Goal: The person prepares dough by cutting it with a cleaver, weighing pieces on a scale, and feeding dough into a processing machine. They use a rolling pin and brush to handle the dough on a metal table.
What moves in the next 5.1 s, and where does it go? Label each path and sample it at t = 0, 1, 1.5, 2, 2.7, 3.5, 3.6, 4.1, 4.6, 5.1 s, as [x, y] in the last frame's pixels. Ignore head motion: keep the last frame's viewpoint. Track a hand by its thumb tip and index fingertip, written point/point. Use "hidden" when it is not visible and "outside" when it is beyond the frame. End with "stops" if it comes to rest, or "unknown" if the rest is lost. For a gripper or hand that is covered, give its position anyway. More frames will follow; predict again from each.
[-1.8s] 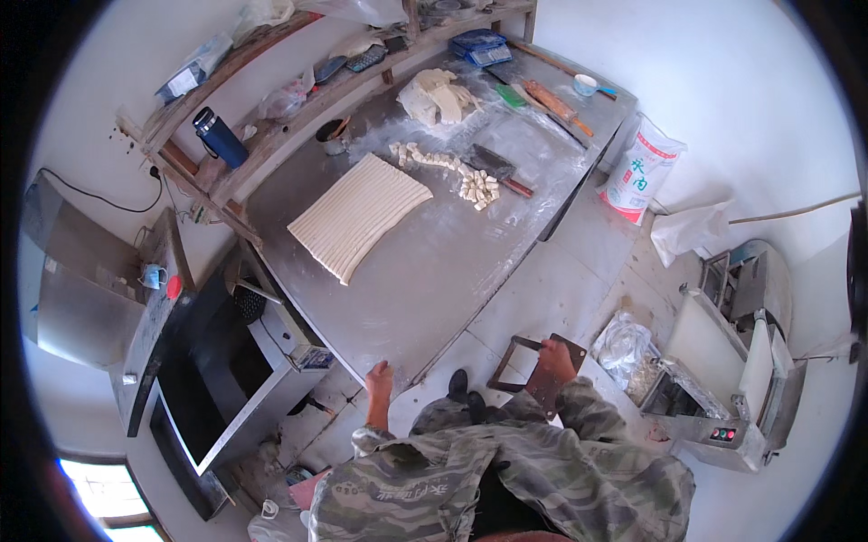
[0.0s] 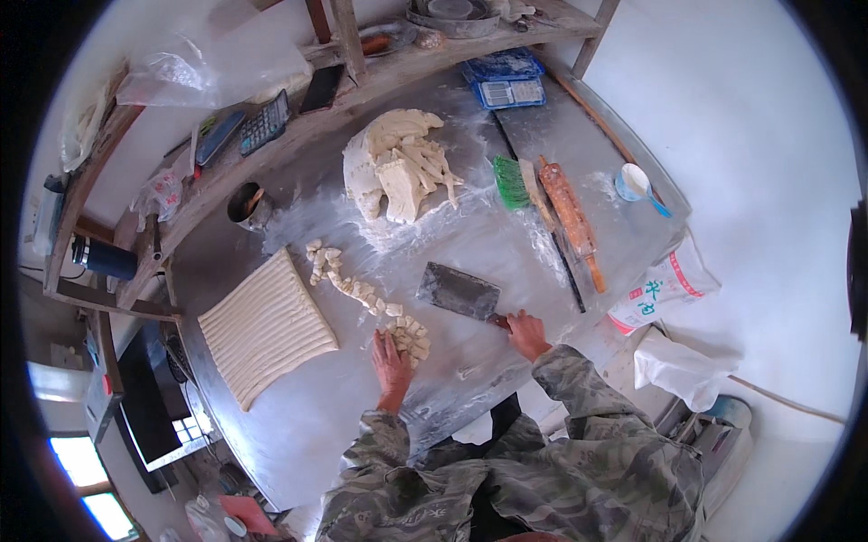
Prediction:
wooden rolling pin: [567, 210] [571, 224] [567, 199] [601, 166] stops
green bristle brush: [519, 183] [519, 183] [505, 193] [487, 203] [494, 225] stops
long thin black rod: [541, 217] [541, 217] [522, 229] [502, 227] [504, 236] stops
blue digital scale: [505, 79] [505, 79] [505, 79] [505, 79] [494, 86] [507, 104] [509, 108] [516, 149] [533, 154] [533, 154]
left hand: [404, 352]/[387, 330] [413, 228]/[402, 214] [542, 200]/[541, 191] [516, 163]/[507, 157] [466, 90]/[459, 104] [477, 118]/[476, 126] [479, 128]/[479, 134] [483, 183]/[484, 189] [474, 253]/[454, 247] [438, 353]/[391, 358]
right hand: [510, 333]/[510, 319] [577, 274]/[592, 246] [594, 230]/[608, 214] [583, 224]/[585, 208] [578, 231]/[579, 212] [583, 233]/[585, 214] [583, 230]/[585, 211] [579, 220]/[580, 203] [568, 239]/[566, 223] [342, 263]/[333, 238]

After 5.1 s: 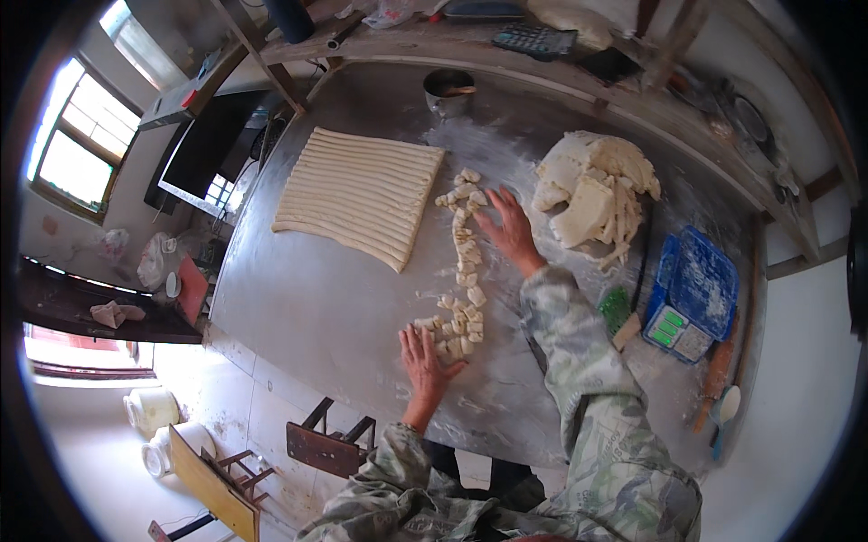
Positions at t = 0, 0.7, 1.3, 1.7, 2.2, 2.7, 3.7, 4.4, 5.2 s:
large bunch of cut dough pieces: [465, 271] [452, 312] [454, 312] [467, 327] [683, 298] [695, 290] stops
small bunch of cut dough pieces: hidden hidden [507, 350] [507, 350] [507, 350] [507, 350] [507, 350] [499, 351] [491, 328]
left hand: [463, 364]/[426, 328] [467, 340]/[437, 302] [452, 312]/[445, 296] [462, 307]/[465, 302] [695, 277]/[693, 274] [696, 264]/[696, 257] [458, 359]/[442, 335] [491, 382]/[475, 337] [494, 349]/[496, 331]
right hand: [476, 216]/[489, 189] [443, 295]/[444, 284] [455, 309]/[458, 291] [475, 309]/[474, 298] [701, 283]/[697, 277] [719, 276]/[716, 269] [661, 414]/[670, 407] [515, 315]/[521, 297] [499, 329]/[497, 320]

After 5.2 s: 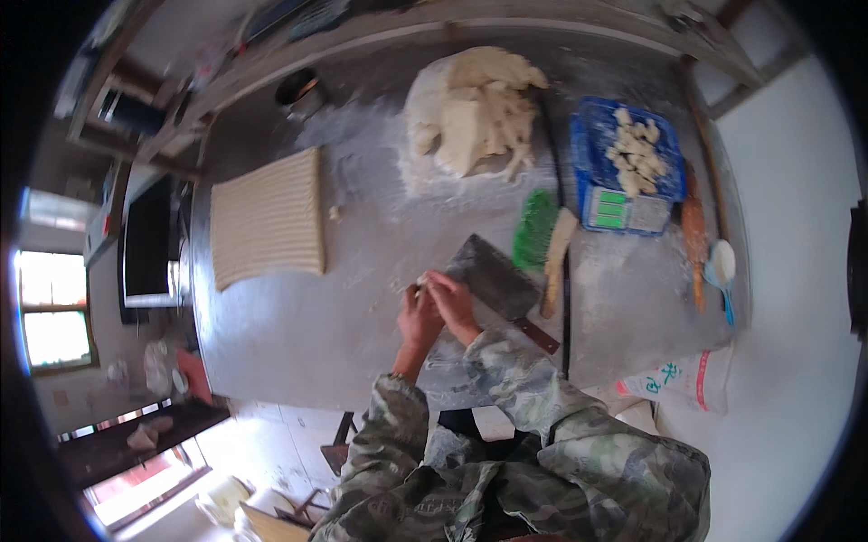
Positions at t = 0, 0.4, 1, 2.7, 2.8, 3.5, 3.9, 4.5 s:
small bunch of cut dough pieces: [423, 285] [524, 220] [624, 172] hidden hidden hidden hidden hidden
small scrap of dough: [432, 248] [432, 248] [432, 248] [432, 248] [432, 248] [370, 311] [380, 315] [395, 316]
left hand: [438, 302]/[430, 285] [527, 236]/[527, 223] [616, 181]/[615, 148] [410, 296]/[385, 277] [426, 302]/[404, 279] [371, 317]/[370, 306] [382, 316]/[382, 309] [392, 310]/[398, 302]
right hand: [431, 282]/[428, 273] [528, 217]/[522, 207] [668, 180]/[661, 175] [512, 318]/[511, 305] [519, 322]/[519, 309] [521, 324]/[519, 312] [524, 319]/[522, 307] [454, 318]/[457, 306]

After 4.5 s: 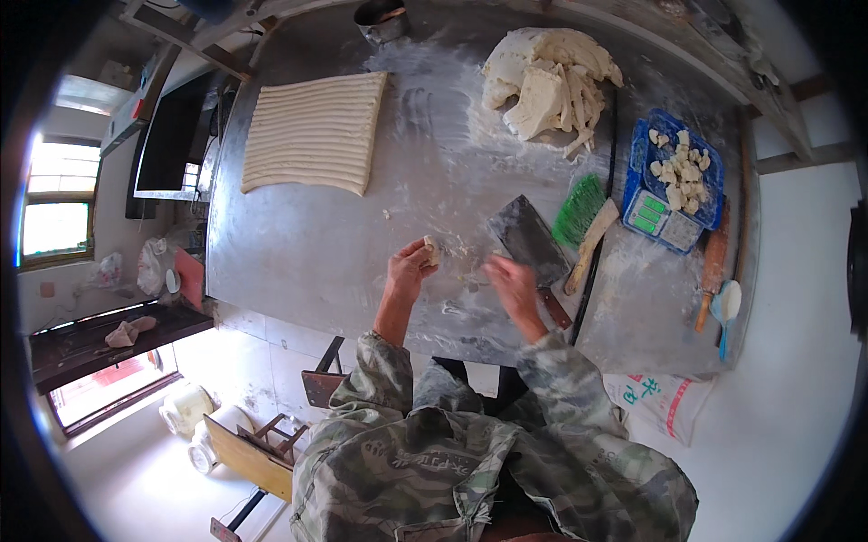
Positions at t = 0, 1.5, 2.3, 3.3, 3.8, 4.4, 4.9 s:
small scrap of dough: [430, 251] [425, 240] [532, 270] [675, 198] hidden hidden hidden
left hand: [427, 244]/[433, 239] [423, 241]/[421, 233] [520, 254]/[529, 261] [661, 212]/[666, 194] [665, 191]/[666, 183] [561, 197]/[560, 186] [456, 206]/[454, 196]
right hand: [488, 268]/[491, 258] [476, 279]/[476, 281] [528, 284]/[528, 278] [635, 271]/[639, 271] [653, 252]/[652, 253] [630, 286]/[630, 280] [555, 288]/[560, 276]

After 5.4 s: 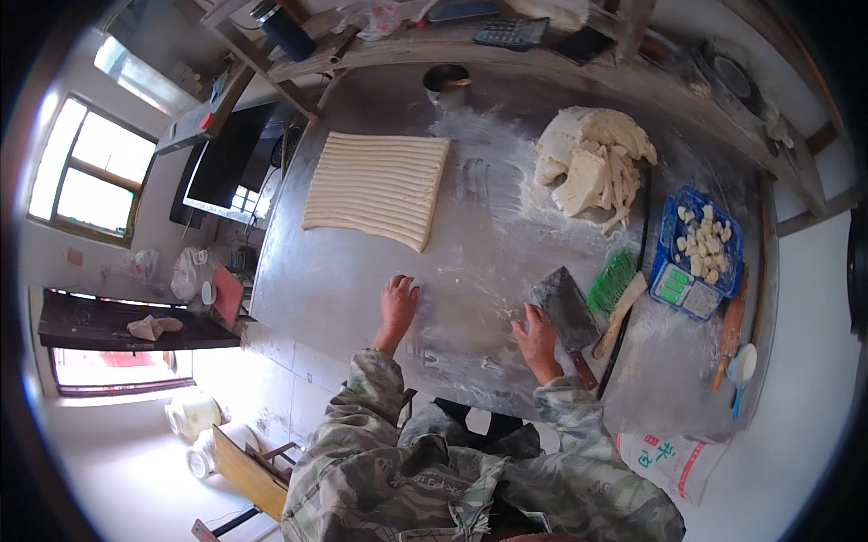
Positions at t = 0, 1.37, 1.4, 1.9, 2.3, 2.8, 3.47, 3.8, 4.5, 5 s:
left hand: [417, 289]/[412, 279] [331, 230]/[328, 196] [332, 230]/[328, 196] [339, 202]/[333, 173] [371, 151]/[364, 132] [355, 149]/[348, 133] [365, 148]/[364, 136] [345, 149]/[342, 136] [345, 169]/[336, 150] [357, 155]/[351, 137]
right hand: [514, 324]/[527, 303] [396, 242]/[395, 213] [396, 241]/[395, 212] [396, 227]/[397, 201] [404, 156]/[410, 138] [422, 154]/[428, 140] [394, 151]/[397, 137] [425, 152]/[428, 139] [415, 170]/[417, 152] [407, 154]/[413, 137]

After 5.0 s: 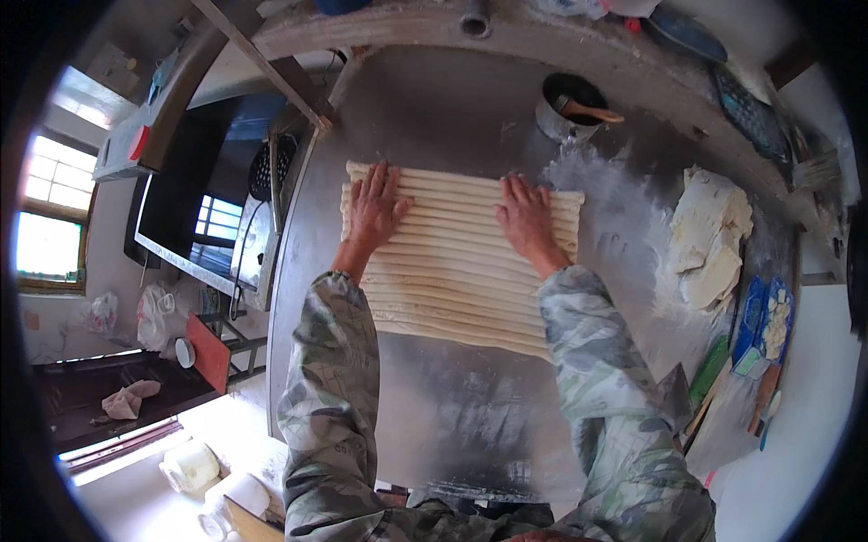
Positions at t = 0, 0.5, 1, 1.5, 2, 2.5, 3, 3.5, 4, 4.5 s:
left hand: [411, 200]/[395, 167] [471, 341]/[476, 281] [385, 329]/[371, 273] [364, 327]/[353, 270] [367, 284]/[348, 242] [385, 256]/[364, 217] [390, 223]/[371, 182] [388, 214]/[366, 177] [369, 327]/[360, 273] [459, 349]/[457, 293]
right hand: [498, 207]/[507, 180] [496, 297]/[503, 260] [521, 353]/[531, 310] [539, 354]/[544, 315] [529, 328]/[531, 292] [538, 296]/[546, 261] [535, 245]/[543, 212] [554, 227]/[568, 199] [532, 356]/[532, 320] [548, 355]/[548, 323]

